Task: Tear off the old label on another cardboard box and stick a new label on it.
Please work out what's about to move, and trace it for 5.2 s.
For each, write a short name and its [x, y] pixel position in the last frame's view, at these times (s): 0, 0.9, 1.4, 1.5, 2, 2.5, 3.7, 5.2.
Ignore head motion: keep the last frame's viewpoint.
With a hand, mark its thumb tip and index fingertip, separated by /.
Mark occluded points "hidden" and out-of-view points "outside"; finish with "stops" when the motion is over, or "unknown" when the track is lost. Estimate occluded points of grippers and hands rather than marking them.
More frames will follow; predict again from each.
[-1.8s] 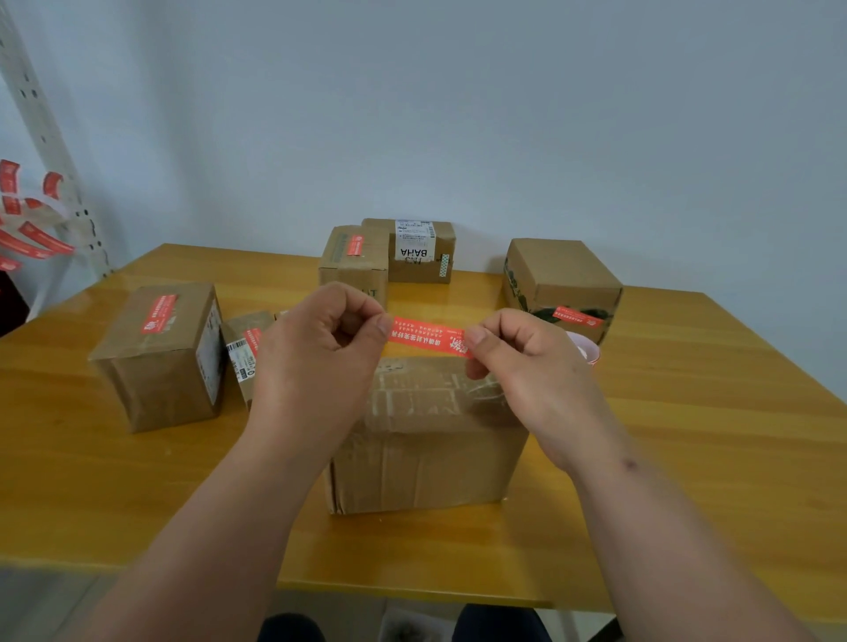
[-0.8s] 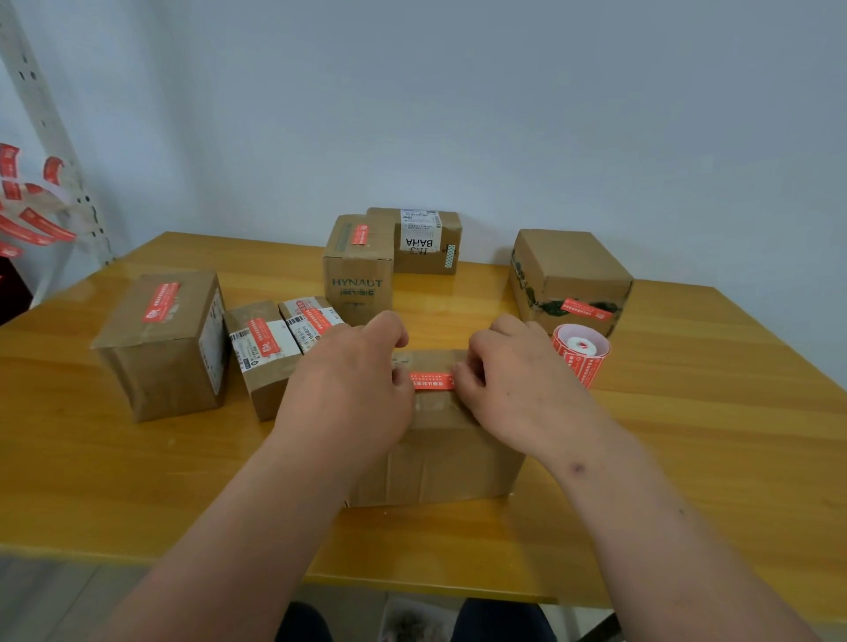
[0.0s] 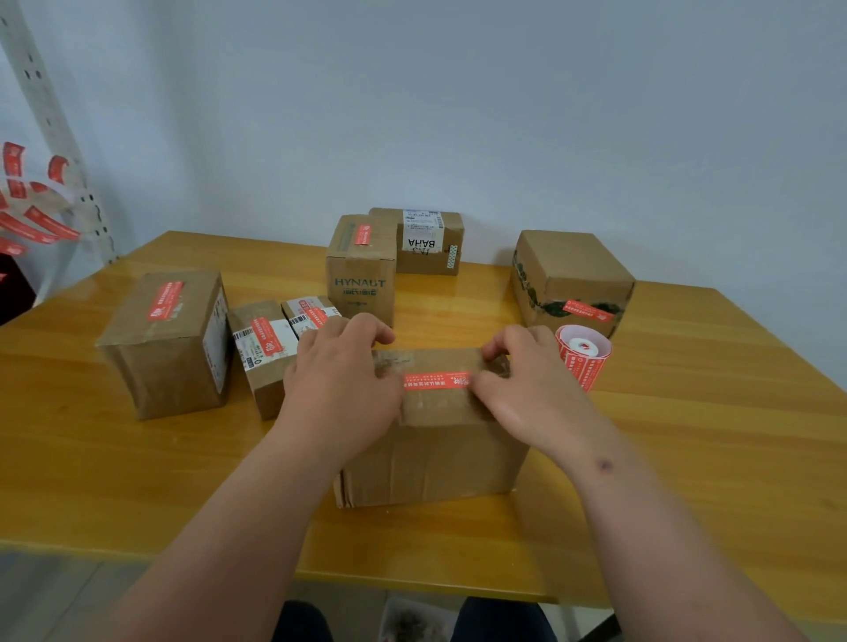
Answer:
brown cardboard box with clear tape: [431, 432] [431, 432] [426, 437] [430, 413] [434, 422] [438, 407] [454, 393] [424, 384]
left hand: [401, 361]/[393, 329] [388, 368]/[389, 330] [377, 359]/[336, 329] [362, 336]/[355, 321] [316, 342]/[349, 357] [371, 364]/[400, 322] [487, 448]/[393, 280] [490, 439]/[367, 286]
right hand: [467, 367]/[478, 351] [442, 370]/[477, 348] [484, 347]/[492, 366] [493, 332]/[491, 361] [536, 322]/[507, 339] [502, 352]/[499, 369] [457, 350]/[449, 350] [453, 394]/[456, 407]

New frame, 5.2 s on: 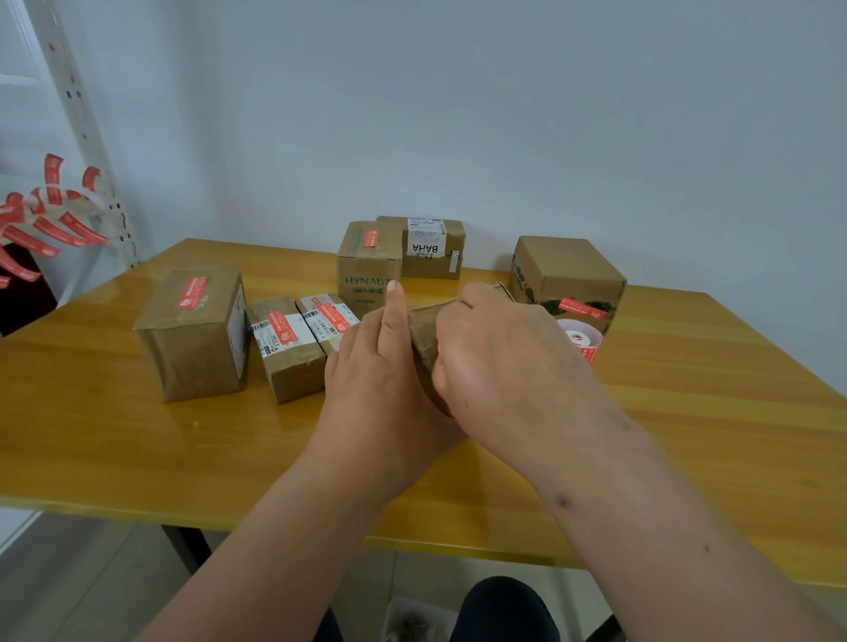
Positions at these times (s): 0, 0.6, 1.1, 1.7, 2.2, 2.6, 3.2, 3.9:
brown cardboard box with clear tape: [430, 351] [437, 359] [436, 358] [441, 360] [447, 361] [444, 360] [455, 360] [465, 361]
red label sticker with a torn end: hidden [457, 339] [446, 337] [452, 329] [460, 329] [461, 330] [460, 337] [474, 337]
right hand: [455, 362]/[458, 359] [437, 328]/[451, 337] [450, 327]/[443, 335] [473, 350]/[462, 344] [478, 319]/[475, 327] [465, 315]/[468, 331] [482, 303]/[463, 331] [491, 324]/[461, 303]

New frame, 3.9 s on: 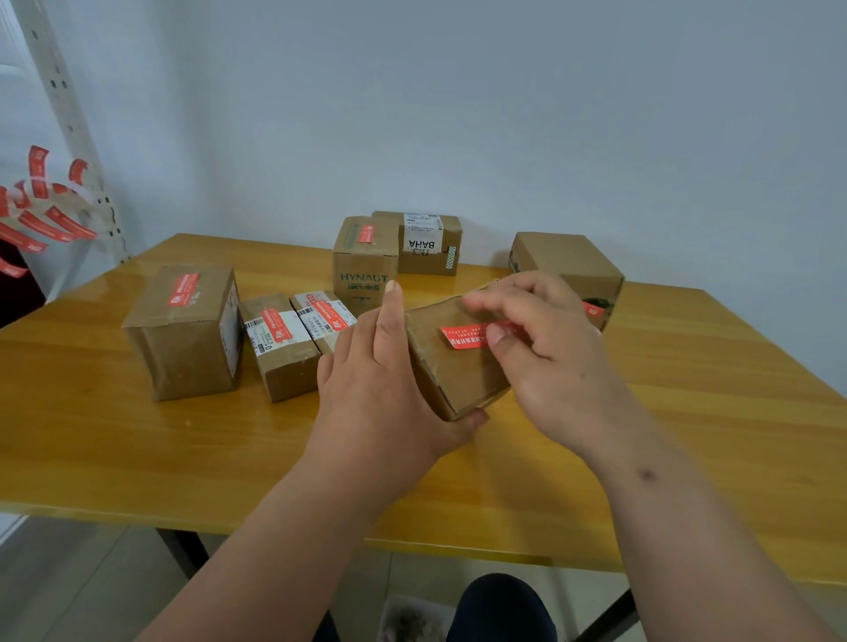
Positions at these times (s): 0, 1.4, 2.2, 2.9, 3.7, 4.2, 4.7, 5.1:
brown cardboard box with clear tape: [463, 360] [460, 367] [465, 389] [473, 405] [472, 403] [475, 401] [448, 378] [442, 406]
red label sticker with a torn end: [472, 335] [477, 336] [491, 318] [483, 318] [488, 317] [511, 252] [561, 256] [507, 300]
left hand: [495, 400]/[379, 263] [496, 404]/[386, 264] [469, 406]/[408, 260] [509, 367]/[451, 297] [503, 367]/[453, 291] [501, 366]/[452, 294] [466, 319]/[384, 285] [371, 348]/[366, 395]
right hand: [489, 321]/[459, 300] [503, 340]/[473, 333] [497, 301]/[479, 304] [484, 293]/[483, 288] [488, 277]/[490, 276] [520, 225]/[523, 216] [574, 268]/[581, 246] [523, 321]/[523, 288]

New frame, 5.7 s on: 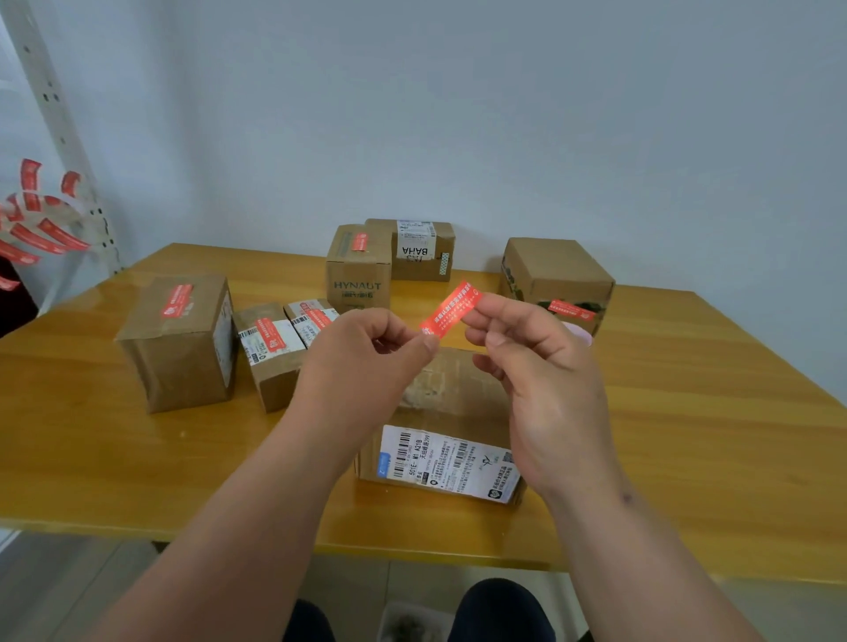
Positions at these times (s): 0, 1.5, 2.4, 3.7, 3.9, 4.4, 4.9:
brown cardboard box with clear tape: [443, 426] [443, 426] [443, 426] [443, 426] [443, 426] [446, 430] [433, 345]
red label sticker with a torn end: [451, 310] [451, 351] [456, 375] [466, 382] [456, 379] stops
left hand: [442, 330]/[426, 355] [415, 338]/[406, 355] [433, 352]/[420, 366] [461, 369]/[421, 345] [426, 364]/[420, 339] [427, 358]/[402, 329] [381, 343]/[376, 293]
right hand: [490, 334]/[473, 297] [473, 325]/[478, 305] [467, 349]/[465, 330] [486, 371]/[468, 348] [492, 364]/[474, 350] [493, 359]/[502, 341] [498, 331]/[501, 315]

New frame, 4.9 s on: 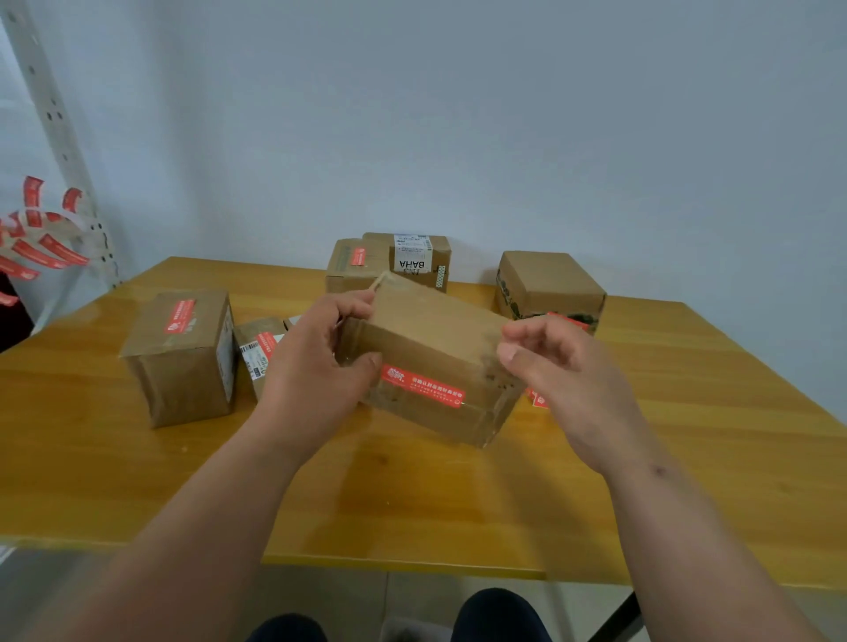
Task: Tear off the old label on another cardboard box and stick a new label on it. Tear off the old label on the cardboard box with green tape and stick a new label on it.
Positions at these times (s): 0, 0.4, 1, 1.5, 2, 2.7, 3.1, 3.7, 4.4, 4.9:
brown cardboard box with clear tape: [434, 360] [439, 397] [440, 331] [416, 340] [417, 346] [444, 290] [435, 281] [424, 278] stops
cardboard box with green tape: [551, 290] [551, 290] [551, 290] [551, 290] [551, 290] [551, 290] [551, 290] [552, 292] [527, 266] [453, 397]
left hand: [383, 358]/[378, 310] [378, 407]/[360, 357] [380, 301]/[372, 297] [381, 308]/[362, 274] [371, 308]/[369, 292] [408, 280]/[392, 258] [448, 265]/[439, 240] [528, 292]/[522, 282] [557, 161]/[478, 112] [468, 332]/[420, 256]
right hand: [496, 346]/[499, 331] [496, 377]/[502, 364] [496, 327]/[521, 292] [443, 337]/[475, 316] [436, 359]/[477, 306] [430, 290]/[482, 276] [485, 257]/[503, 237] [584, 288]/[593, 283] [642, 156]/[625, 130] [487, 299]/[481, 274]

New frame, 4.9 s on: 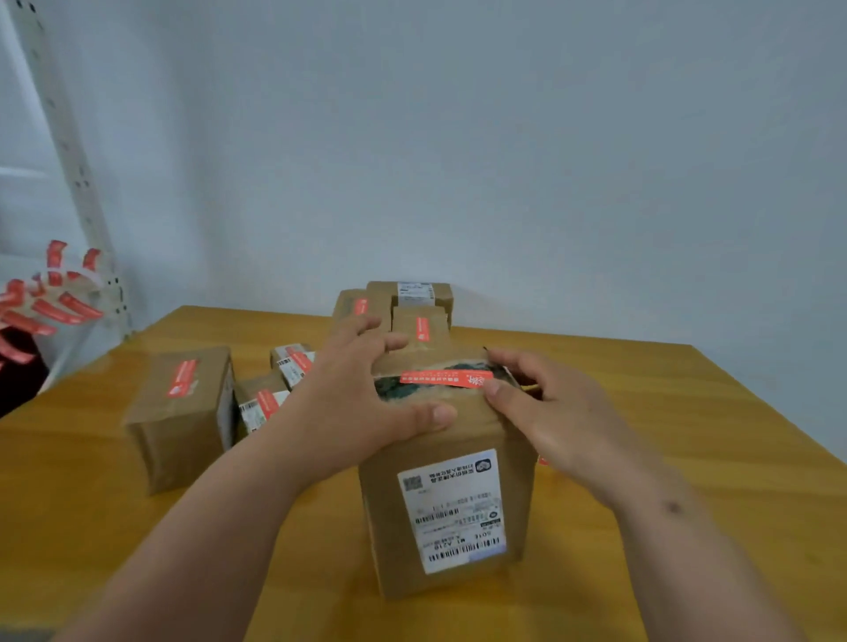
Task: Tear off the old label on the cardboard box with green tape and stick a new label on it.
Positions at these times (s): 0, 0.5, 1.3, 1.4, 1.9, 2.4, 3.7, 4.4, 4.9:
cardboard box with green tape: [450, 466] [439, 466] [432, 470] [433, 469] [431, 467] [430, 471] [447, 486] [450, 497] [450, 497]
red label sticker: [447, 379] [447, 379] [445, 384] [444, 383] [441, 381] [431, 373] [471, 374] [449, 422] [458, 436]
left hand: [460, 411]/[415, 327] [450, 387]/[442, 361] [444, 388]/[438, 365] [444, 388]/[438, 365] [444, 390]/[437, 364] [443, 390]/[431, 352] [397, 546]/[350, 387] [420, 408]/[435, 380] [438, 435]/[446, 424]
right hand: [480, 373]/[475, 344] [484, 390]/[493, 355] [480, 375]/[489, 390] [479, 370]/[487, 386] [480, 362]/[480, 335] [473, 347]/[458, 321] [491, 363]/[496, 357] [473, 397]/[470, 383] [481, 410]/[474, 393]

